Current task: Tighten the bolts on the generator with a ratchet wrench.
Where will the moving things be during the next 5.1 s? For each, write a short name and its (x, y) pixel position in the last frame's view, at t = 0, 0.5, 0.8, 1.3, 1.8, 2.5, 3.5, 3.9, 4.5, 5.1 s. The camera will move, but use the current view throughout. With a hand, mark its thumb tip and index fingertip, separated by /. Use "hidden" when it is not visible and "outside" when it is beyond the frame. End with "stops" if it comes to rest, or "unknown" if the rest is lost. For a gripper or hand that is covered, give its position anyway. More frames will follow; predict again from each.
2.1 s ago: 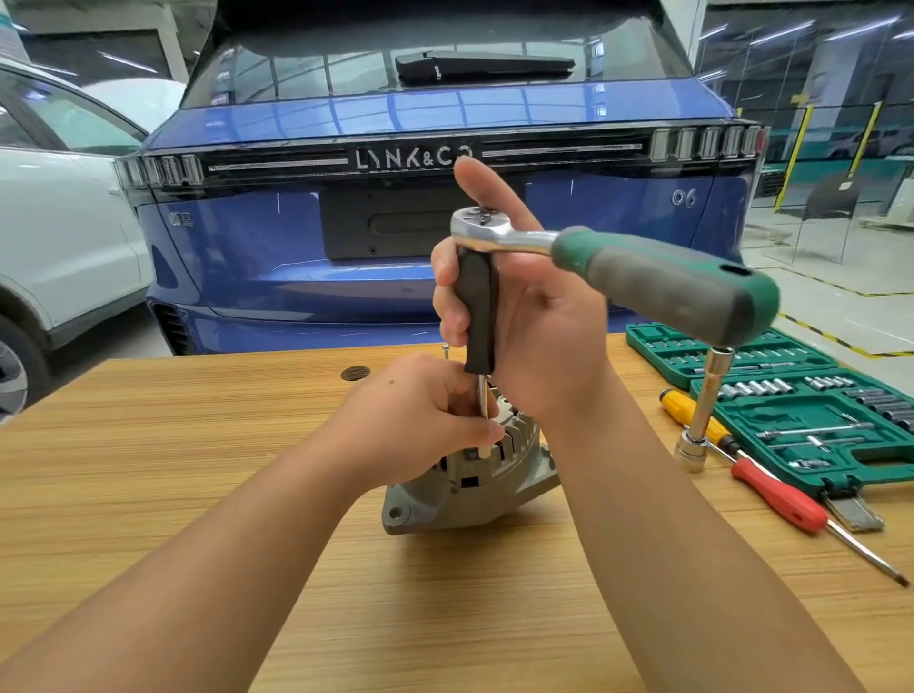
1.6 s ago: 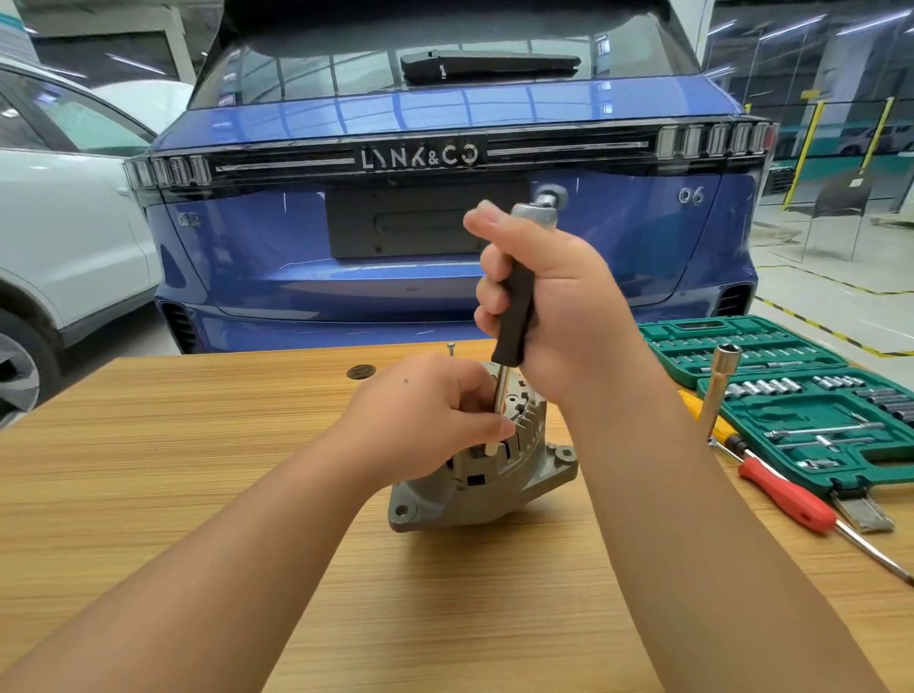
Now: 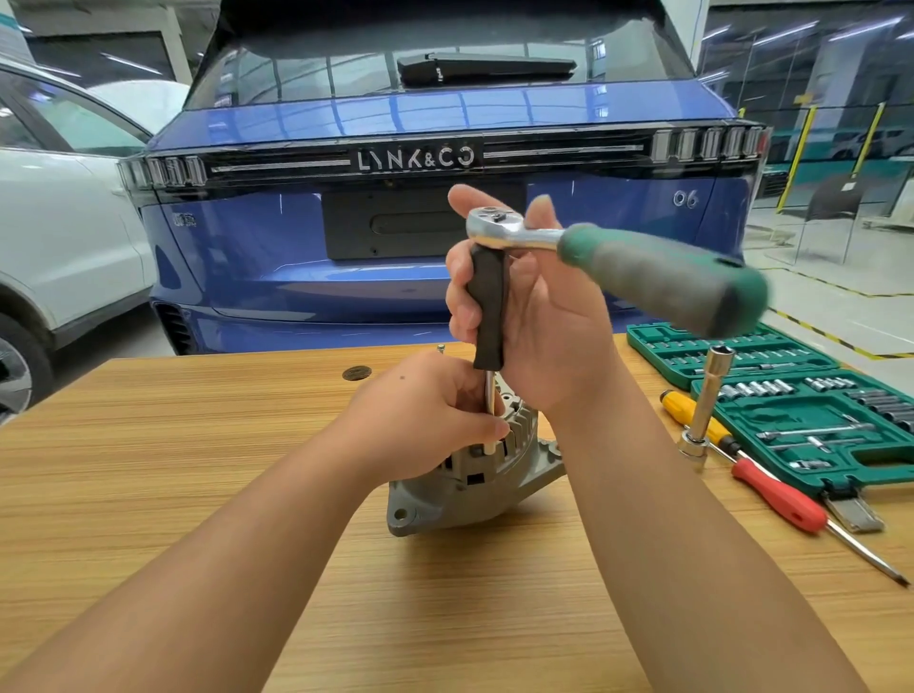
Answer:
green-handled ratchet wrench with black extension: (543, 239) (519, 250) (538, 237) (567, 217) (474, 242) (494, 247) (517, 242) (487, 209) (535, 237) (511, 211)
right hand: (517, 204)/(447, 207) (440, 255)/(450, 165) unknown

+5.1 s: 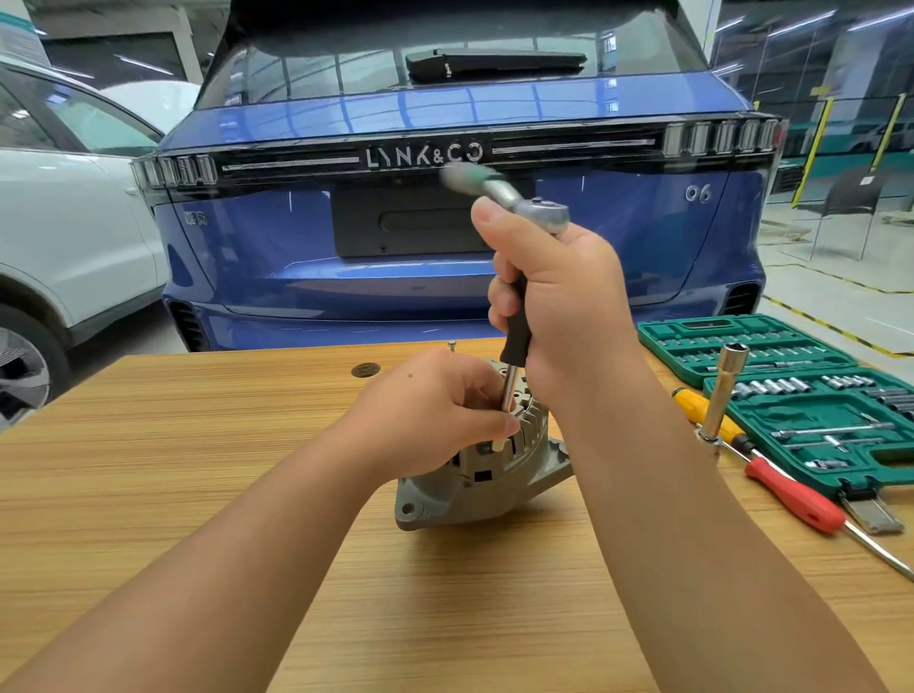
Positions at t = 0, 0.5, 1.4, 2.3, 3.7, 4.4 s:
green-handled ratchet wrench with black extension: (521, 206) (553, 233) (561, 229) (549, 206) (565, 230) (549, 224)
right hand: (483, 215)/(495, 241) (489, 247)/(466, 172) (464, 250)/(463, 168) (461, 246)/(462, 171) (544, 199)/(461, 180) (454, 255)/(453, 177)

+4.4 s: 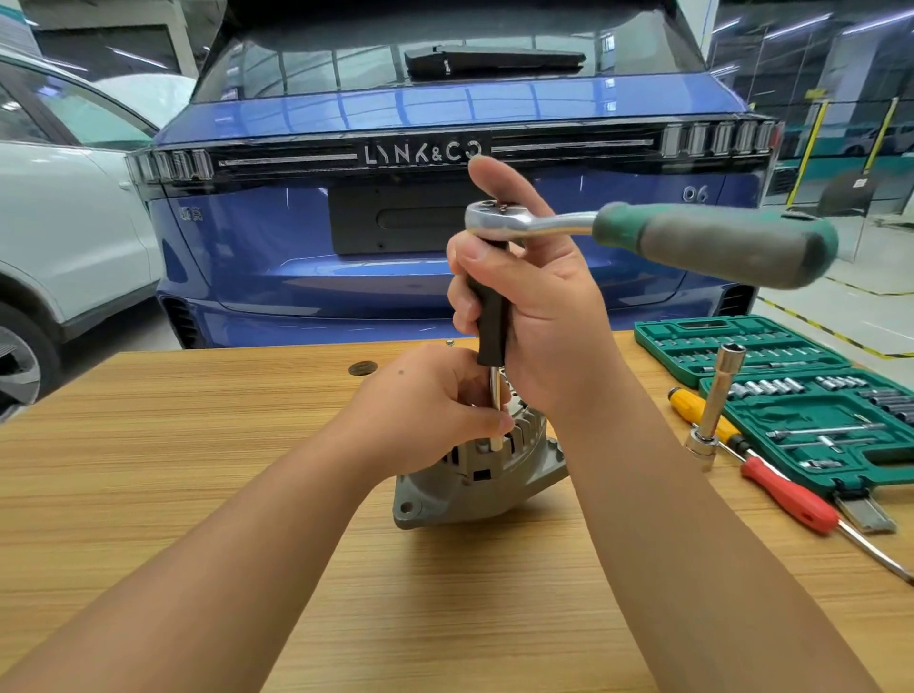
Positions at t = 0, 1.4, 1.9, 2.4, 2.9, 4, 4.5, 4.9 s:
green-handled ratchet wrench with black extension: (551, 224) (556, 221) (553, 221) (562, 221) (455, 213) (440, 219) (450, 216) (462, 208)
right hand: (456, 254)/(456, 176) (548, 194)/(435, 200) (538, 189)/(438, 224) (540, 179)/(450, 218) (465, 217)/(467, 240) (486, 189)/(450, 217) (514, 201)/(461, 218) (510, 206)/(448, 217)

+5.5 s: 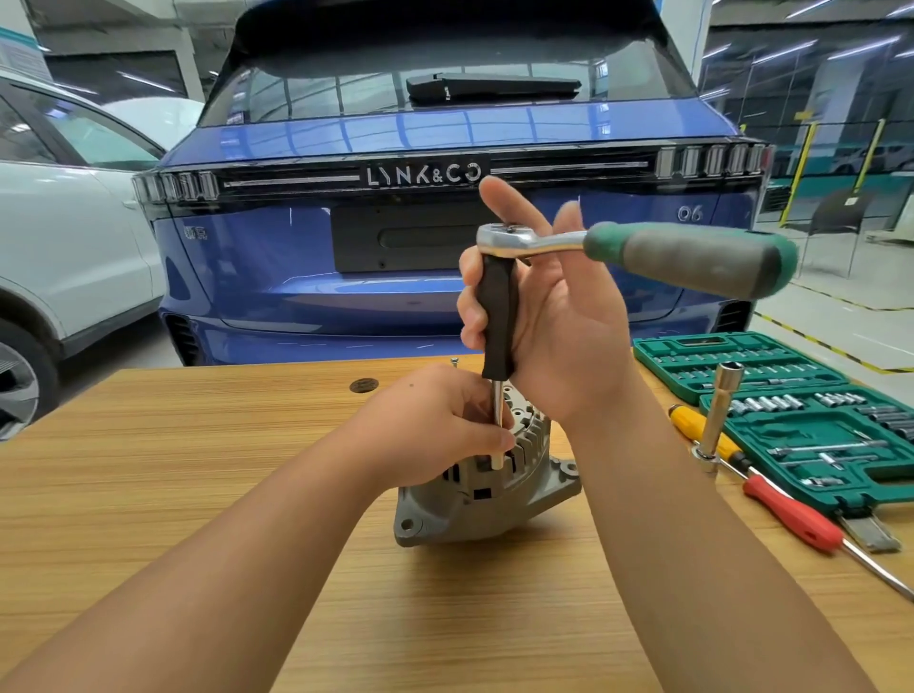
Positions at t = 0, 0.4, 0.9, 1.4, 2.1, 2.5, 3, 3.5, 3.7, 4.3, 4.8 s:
green-handled ratchet wrench with black extension: (551, 243) (521, 225) (557, 252) (557, 248) (524, 232) (551, 250) (538, 231) (547, 249) (527, 245) (527, 253) (534, 232)
right hand: (546, 212)/(470, 201) (489, 258)/(475, 228) (556, 206)/(470, 203) (467, 269)/(468, 193) (483, 247)/(474, 248) (501, 261)/(468, 198) (491, 241)/(490, 252) (532, 233)/(475, 204) (510, 214)/(475, 212) (476, 267)/(469, 196) (478, 242)/(484, 263)

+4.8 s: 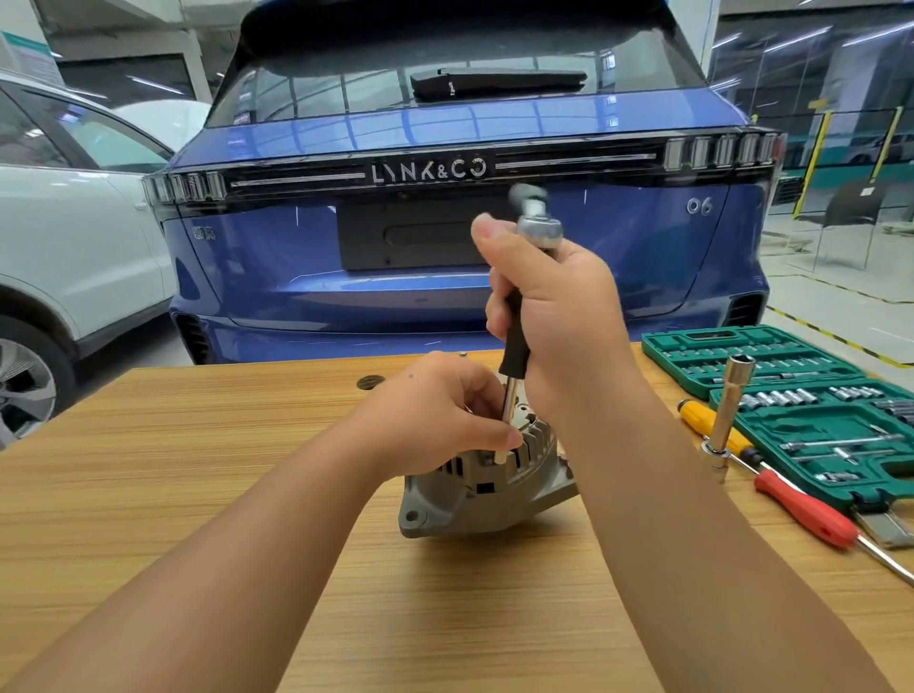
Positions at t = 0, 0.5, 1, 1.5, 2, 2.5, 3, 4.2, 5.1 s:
green-handled ratchet wrench with black extension: (537, 224) (501, 243) (577, 228) (512, 247) (563, 233) (496, 236) (535, 246) (546, 243) (560, 236)
right hand: (480, 236)/(487, 257) (514, 253)/(471, 186) (485, 237)/(482, 203) (522, 224)/(468, 192) (466, 260)/(481, 178) (502, 216)/(477, 224) (469, 267)/(475, 188) (530, 234)/(476, 196) (492, 260)/(475, 190)

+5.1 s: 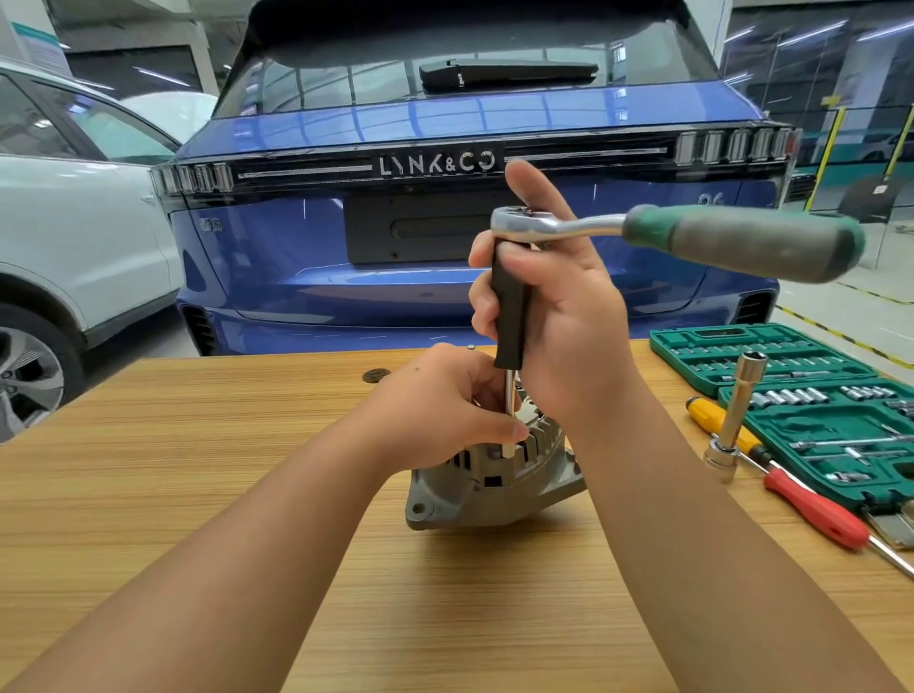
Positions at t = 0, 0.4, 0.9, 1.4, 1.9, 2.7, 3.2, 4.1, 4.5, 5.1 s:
green-handled ratchet wrench with black extension: (574, 227) (502, 229) (559, 228) (498, 217) (555, 234) (561, 232) (505, 226) (498, 233) (571, 221) (494, 224)
right hand: (504, 251)/(488, 179) (500, 206)/(484, 220) (481, 255)/(489, 173) (502, 215)/(502, 236) (498, 253)/(484, 179) (477, 253)/(484, 175) (514, 204)/(490, 215) (508, 212)/(485, 212) (479, 253)/(490, 175) (501, 212)/(491, 227)

